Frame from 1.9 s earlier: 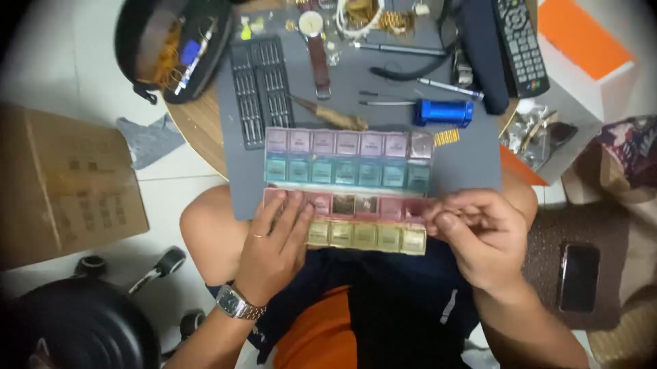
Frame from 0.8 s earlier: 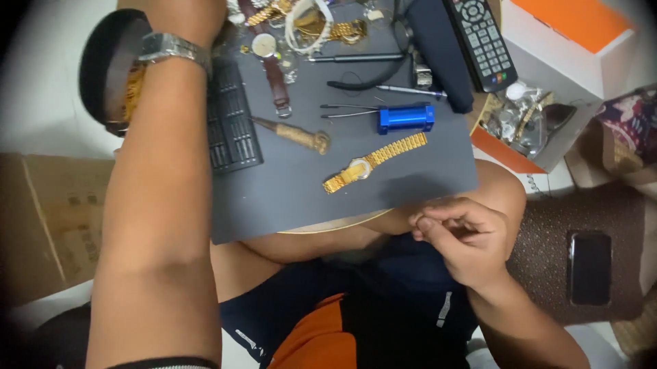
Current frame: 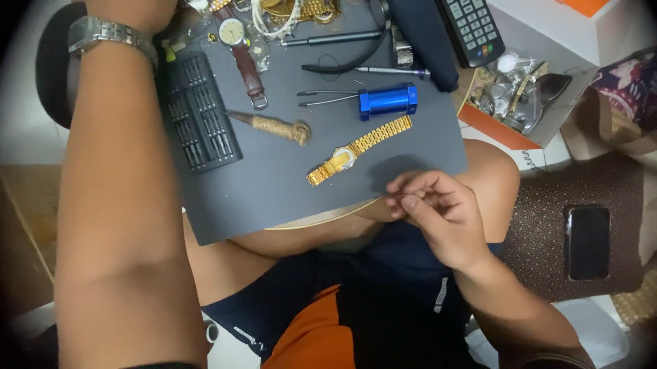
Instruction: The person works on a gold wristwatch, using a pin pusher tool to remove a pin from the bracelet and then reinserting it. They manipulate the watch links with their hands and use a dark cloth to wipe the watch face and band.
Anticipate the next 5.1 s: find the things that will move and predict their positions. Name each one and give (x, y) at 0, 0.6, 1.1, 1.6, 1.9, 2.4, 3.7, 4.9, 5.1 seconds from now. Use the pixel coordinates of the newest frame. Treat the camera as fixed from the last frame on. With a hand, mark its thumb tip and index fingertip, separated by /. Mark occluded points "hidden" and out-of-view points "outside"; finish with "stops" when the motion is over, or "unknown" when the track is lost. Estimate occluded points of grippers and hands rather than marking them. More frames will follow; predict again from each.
gold wristwatch with link bracelet: (347, 156) (347, 156) (347, 156) (347, 156) (347, 156) (347, 156) (347, 156) (329, 170) (331, 170)
tiny metal watch pin: hidden hidden hidden (338, 221) (318, 217) (310, 217) hidden hidden hidden
right hand: (404, 196)/(405, 189) (391, 213)/(401, 164) (369, 241)/(362, 187) (355, 226)/(345, 170) (338, 220)/(322, 156) (329, 219)/(303, 161) (395, 198)/(396, 186) (356, 194)/(377, 172) (360, 193)/(376, 172)

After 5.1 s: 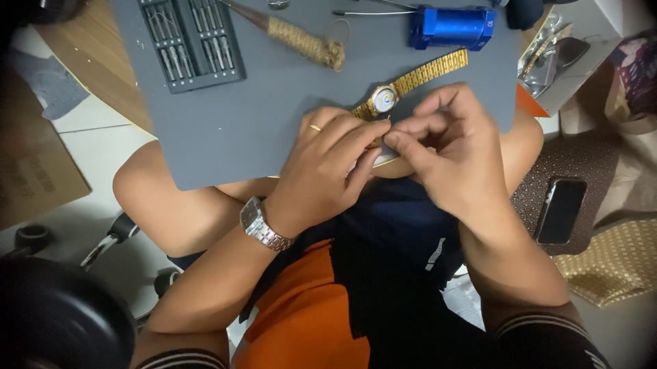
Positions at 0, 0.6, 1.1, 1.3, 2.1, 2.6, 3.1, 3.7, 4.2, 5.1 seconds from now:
gold wristwatch with link bracelet: (384, 99) (384, 98) (384, 94) (387, 87) (385, 89) (382, 93) (380, 99) (360, 114) (361, 114) (360, 137)
left hand: (376, 152)/(385, 122) (374, 148)/(386, 116) (364, 143)/(373, 108) (351, 139)/(356, 100) (345, 139)/(344, 96) (346, 144)/(347, 100) (341, 145)/(345, 102) (336, 156)/(344, 96) (338, 149)/(350, 102) (344, 157)/(356, 105)
right hand: (394, 138)/(421, 112) (394, 132)/(416, 113) (449, 112)/(449, 100) (466, 106)/(469, 101) (468, 63)/(477, 56) (443, 57)/(474, 57) (456, 69)/(465, 77) (352, 142)/(362, 138) (351, 152)/(356, 145) (371, 143)/(361, 123)

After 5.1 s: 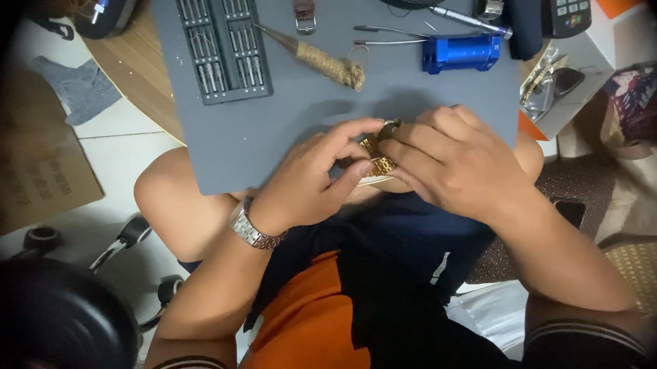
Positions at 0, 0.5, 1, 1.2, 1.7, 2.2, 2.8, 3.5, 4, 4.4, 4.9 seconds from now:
gold wristwatch with link bracelet: (381, 150) (376, 152) (373, 155) (373, 156) (375, 154) (368, 144) (398, 156) stops
tiny metal watch pin: hidden hidden hidden hidden hidden hidden hidden (409, 152) (402, 154) (396, 154) (392, 150)
left hand: (364, 167)/(379, 121) (352, 168)/(380, 115) (358, 167)/(380, 111) (363, 170)/(380, 110) (365, 166)/(376, 105) (352, 152)/(361, 110) (399, 175)/(398, 149) (395, 174)/(400, 157) (393, 175)/(396, 161) (392, 173)/(396, 162) (387, 169)/(396, 159)
right hand: (391, 155)/(383, 136) (396, 156)/(382, 132) (400, 153)/(389, 132) (394, 155)/(389, 135) (398, 152)/(385, 135) (397, 126)/(387, 112) (429, 135)/(437, 126) (423, 155)/(423, 148) (416, 151)/(416, 140) (406, 156)/(407, 144) (396, 175)/(398, 143)

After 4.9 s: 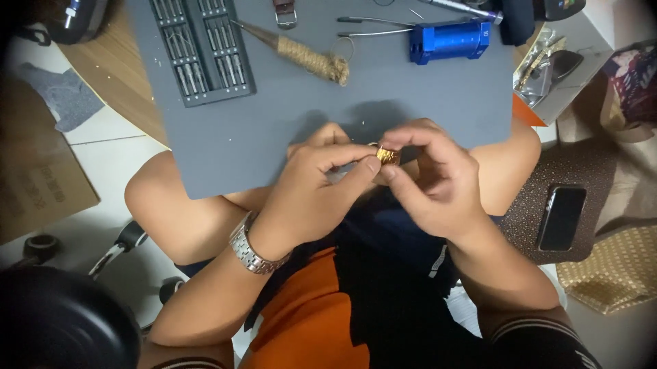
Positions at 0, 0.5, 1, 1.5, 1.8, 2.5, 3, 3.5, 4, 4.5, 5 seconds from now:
gold wristwatch with link bracelet: (386, 155) (387, 156) (388, 157) (371, 165) (366, 164) (375, 166) (364, 158) (360, 167) (363, 170) stops
left hand: (375, 166)/(385, 155) (369, 158)/(381, 152) (353, 164)/(377, 151) (345, 183)/(357, 140) (354, 180)/(361, 138) (358, 174)/(367, 136) (331, 172)/(334, 142) (342, 180)/(342, 159) (347, 181)/(354, 160) stops
right hand: (386, 171)/(387, 138) (374, 168)/(390, 136) (373, 170)/(386, 138) (374, 187)/(377, 157) (372, 187)/(374, 161) (373, 181)/(376, 156) (375, 176)/(382, 152) (365, 190)/(370, 167) stops

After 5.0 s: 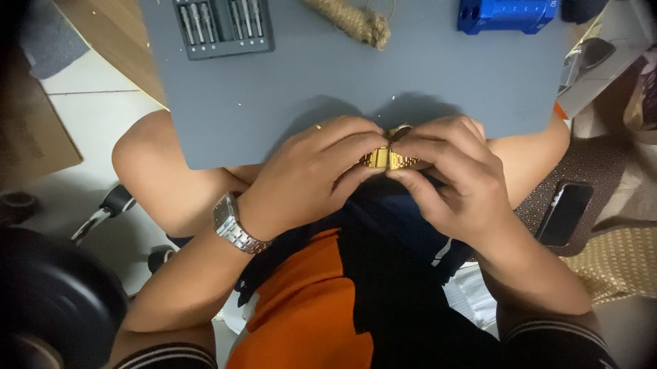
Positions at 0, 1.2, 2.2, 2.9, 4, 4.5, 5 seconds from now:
gold wristwatch with link bracelet: (389, 156) (389, 157) (389, 159) (390, 155) (398, 150) (398, 128) (398, 121)
left hand: (372, 165)/(381, 143) (370, 164)/(379, 148) (377, 162)/(380, 150) (376, 166)/(377, 160) (381, 157)/(384, 168) (372, 136)/(378, 140) (372, 129)/(378, 136)
right hand: (387, 173)/(395, 150) (386, 171)/(395, 146) (388, 170)/(396, 145) (382, 171)/(394, 146) (392, 179)/(409, 124) outside outside

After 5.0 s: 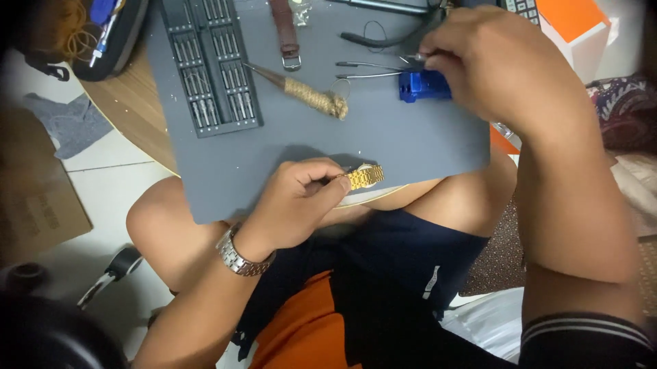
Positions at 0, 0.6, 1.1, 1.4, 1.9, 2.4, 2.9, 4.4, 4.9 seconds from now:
dark gray precision screwdriver: (385, 5) (385, 5) (385, 5) (352, 19) (469, 141) (450, 172) (448, 217) (434, 218) (433, 219)
small silver screwdriver with purple cap: (419, 57) (404, 56) (407, 61) (409, 65) (411, 70) (411, 70) (411, 70) (411, 70) hidden
left hand: (343, 184)/(350, 188) (343, 184)/(349, 190) (340, 190)/(348, 196) (339, 190)/(347, 196) (342, 189)/(350, 192) (339, 186)/(349, 194) (340, 186)/(352, 193) (343, 191)/(353, 201) (344, 190)/(351, 204)
right hand: (440, 63)/(429, 50) (432, 57)/(411, 39) (372, 6)/outside (373, 24)/(371, 11) (471, 150)/(538, 101) (439, 177)/(414, 175) (387, 213)/(387, 206) (377, 205)/(377, 200) (376, 204)/(378, 201)

